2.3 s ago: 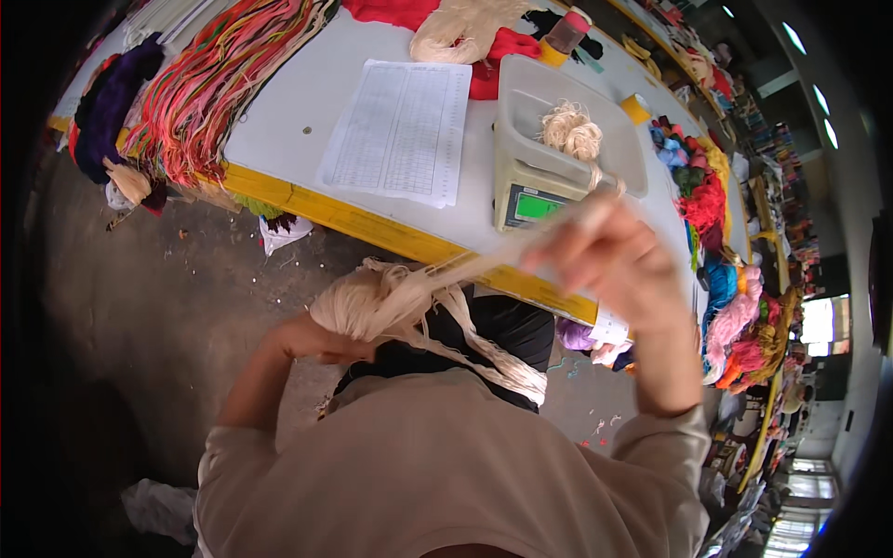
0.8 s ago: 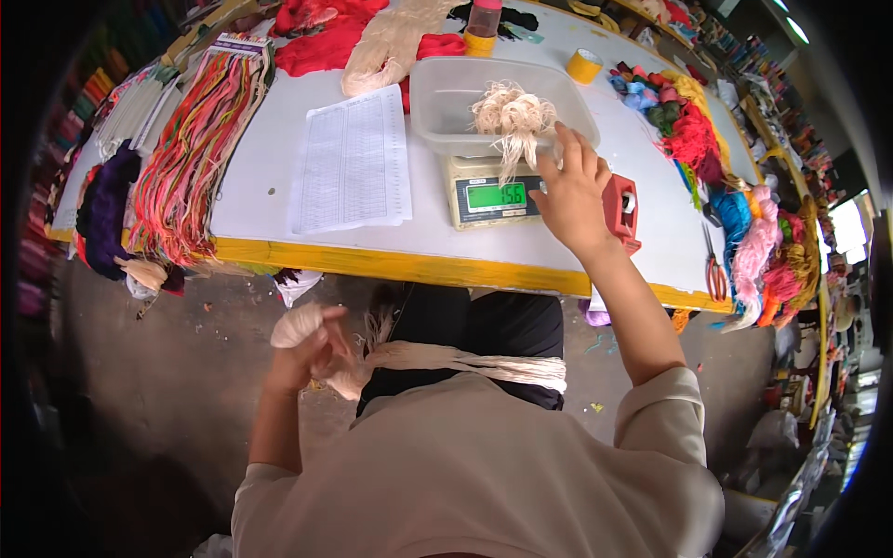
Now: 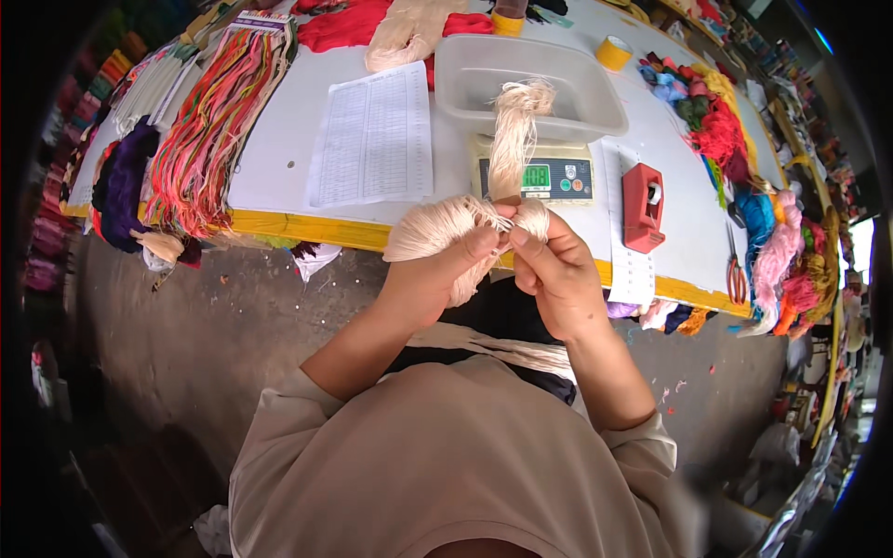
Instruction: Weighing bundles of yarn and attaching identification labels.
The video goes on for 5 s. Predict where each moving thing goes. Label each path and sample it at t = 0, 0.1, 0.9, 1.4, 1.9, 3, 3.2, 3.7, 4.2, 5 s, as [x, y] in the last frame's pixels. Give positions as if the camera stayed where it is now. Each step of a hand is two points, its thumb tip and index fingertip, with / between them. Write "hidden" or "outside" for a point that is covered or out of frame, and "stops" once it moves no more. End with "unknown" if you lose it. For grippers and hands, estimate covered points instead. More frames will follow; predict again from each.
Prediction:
large cream yarn hank: [435, 227] [433, 228] [303, 229] [480, 298] [463, 285] [458, 286] [463, 272] [464, 261] [259, 225] [407, 216]
small cream yarn bundle: [513, 146] [511, 146] [546, 227] [538, 332] [515, 307] [504, 313] [500, 318] [545, 279] [501, 311] [487, 351]
small white label: hidden hidden hidden hidden hidden [527, 254] [529, 298] [534, 270] hidden hidden
left hand: [488, 222]/[507, 214] [493, 227]/[506, 222] [254, 187]/[282, 159] [538, 327]/[562, 298] [518, 300]/[534, 283] [521, 281]/[537, 252] [520, 282]/[507, 286] [531, 266]/[527, 270] [278, 237]/[293, 247] [449, 232]/[479, 181]
right hand: [518, 231]/[502, 211] [518, 229]/[503, 211] [585, 354]/[579, 352] [552, 334]/[549, 324] [627, 298]/[633, 284] [535, 277]/[536, 253] [533, 289]/[536, 269] [537, 283]/[547, 257] [648, 338]/[649, 342] [475, 243]/[479, 231]

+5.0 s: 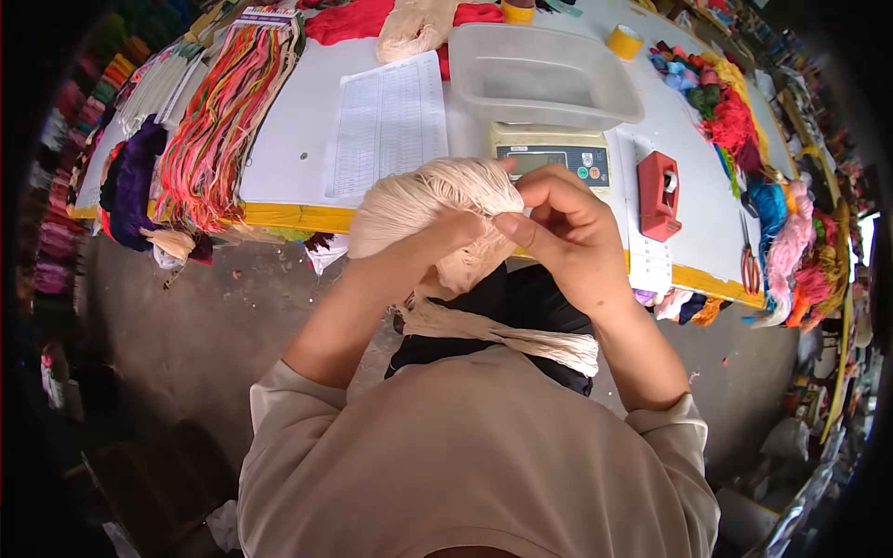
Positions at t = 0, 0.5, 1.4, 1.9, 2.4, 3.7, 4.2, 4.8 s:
large cream yarn hank: [430, 202] [450, 201] [232, 244] [261, 215] [353, 205] [456, 238] [453, 234] [413, 295]
small cream yarn bundle: hidden hidden [620, 301] [722, 232] [639, 15] [558, 80] stops
left hand: [475, 217]/[502, 166] [508, 213]/[521, 170] [143, 199]/[143, 209] [256, 176]/[275, 162] [378, 168]/[386, 177] [504, 220]/[527, 211] [514, 232]/[520, 208] [413, 352]/[409, 348]
right hand: [499, 229]/[502, 216] [536, 215]/[534, 212] [728, 313]/[727, 319] [852, 173]/[836, 161] unknown

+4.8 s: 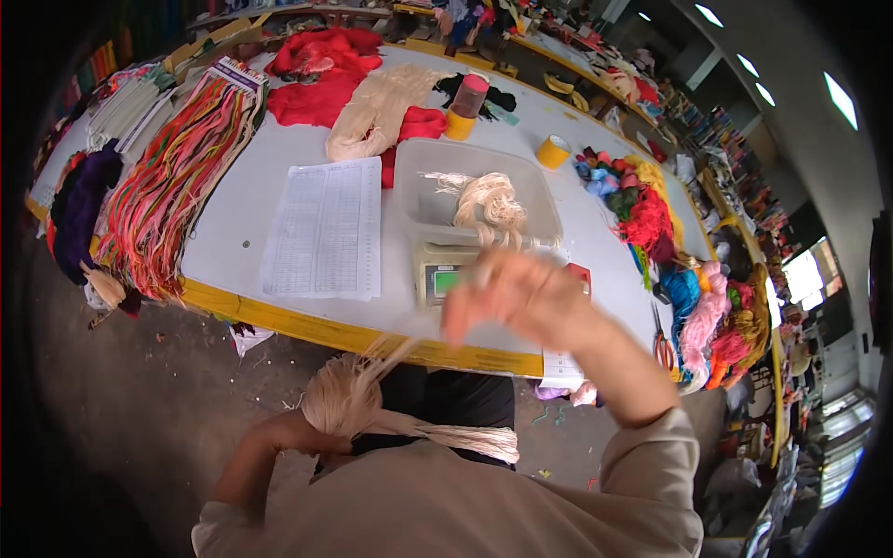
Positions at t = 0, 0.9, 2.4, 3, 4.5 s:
large cream yarn hank: [342, 396] [341, 387] [433, 393] [441, 386] [408, 369]
small cream yarn bundle: [487, 202] [487, 202] [481, 339] [482, 336] [475, 338]
small white label: hidden hidden hidden [508, 415] [475, 372]
left hand: [344, 448]/[339, 444] [352, 417]/[410, 364] [475, 407]/[486, 394] [483, 404]/[500, 362] [471, 379]/[470, 379]
right hand: [500, 296]/[477, 301] [496, 272]/[501, 249] [574, 371]/[582, 359] [533, 404]/[538, 400] [476, 382]/[491, 361]

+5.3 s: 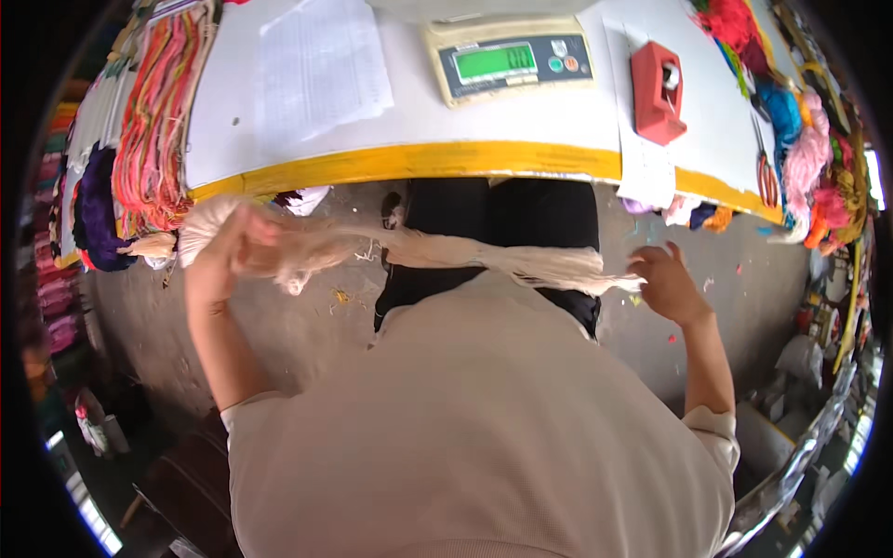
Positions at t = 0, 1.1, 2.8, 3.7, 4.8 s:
large cream yarn hank: [216, 230] [373, 140] [300, 160] [380, 171] [351, 256]
left hand: [247, 202]/[267, 214] [401, 121]/[427, 105] [346, 106]/[350, 112] [450, 151]/[457, 113] [352, 303]/[350, 312]
right hand: [641, 278]/[629, 262] [509, 141]/[503, 155] outside [471, 162]/[470, 158] unknown

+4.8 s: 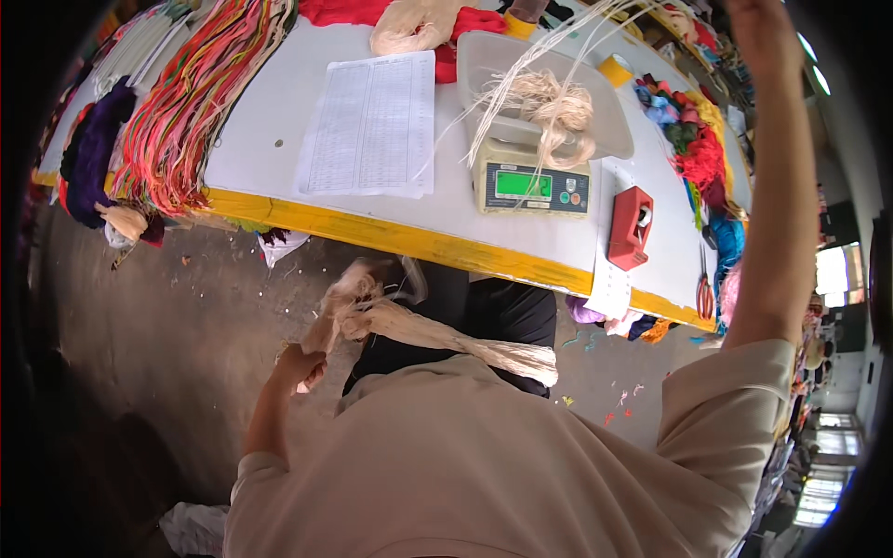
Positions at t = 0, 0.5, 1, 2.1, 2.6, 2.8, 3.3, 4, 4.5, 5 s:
large cream yarn hank: [332, 314] [370, 298] [415, 292] [483, 282] [477, 285] [480, 286] [486, 290] [481, 279] [454, 266] [224, 218]
small cream yarn bundle: [550, 107] [550, 107] [544, 149] [525, 213] [523, 212] [525, 212] [521, 198] [519, 213] [515, 202] [548, 304]
small white label: hidden hidden hidden hidden hidden hidden [542, 312] [529, 318] [522, 290] hidden
left hand: [323, 358]/[319, 366] [415, 321]/[435, 303] [491, 317]/[510, 274] [525, 299]/[533, 291] [524, 301]/[530, 294] [524, 304]/[532, 296] [527, 316]/[542, 266] [522, 308]/[517, 317] [508, 280]/[509, 272] [254, 243]/[284, 241]
right hand: outside [582, 197]/[581, 165] [506, 268]/[501, 256] [599, 304]/[610, 296] [603, 302]/[617, 295] [602, 303]/[614, 299] [553, 307]/[558, 299] [535, 312]/[541, 305] [537, 312]/[540, 294] [636, 333]/[636, 321]

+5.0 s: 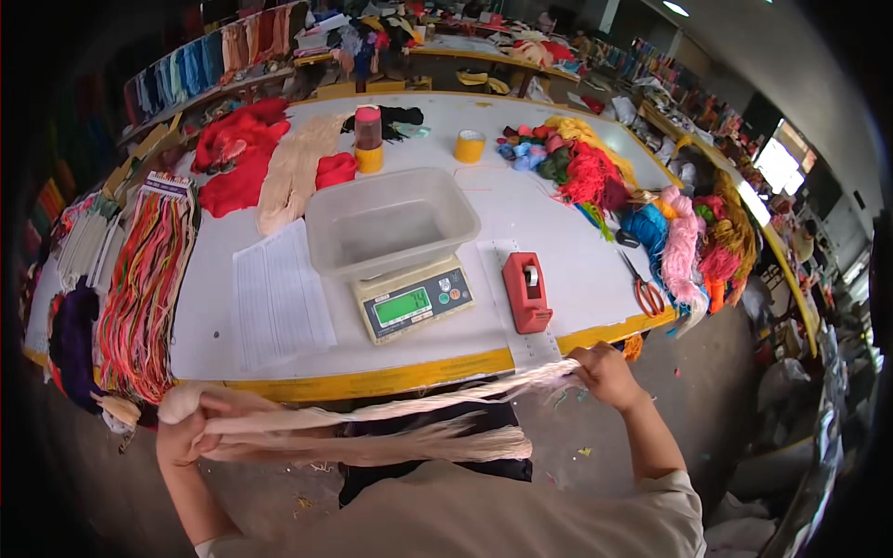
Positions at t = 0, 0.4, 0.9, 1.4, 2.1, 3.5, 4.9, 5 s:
large cream yarn hank: [184, 405] [224, 393] [323, 376] [341, 363] [204, 390] [285, 377] [355, 395] [356, 392]
small cream yarn bundle: [446, 399] [434, 450] [434, 450] [434, 450] hidden hidden hidden hidden
small cream yarn bundle: hidden hidden hidden hidden [458, 387] hidden [388, 241] [388, 241]
left hand: [206, 418]/[230, 413] [243, 389]/[254, 372] [356, 377]/[361, 353] [379, 373]/[381, 351] [149, 359]/[153, 359] [311, 347]/[311, 348] [384, 385]/[395, 366] [390, 384]/[400, 368]
right hand: [574, 376]/[569, 366] [485, 414]/[474, 397] [364, 384]/[359, 370] [395, 364]/[395, 360] [561, 357]/[561, 364] unknown

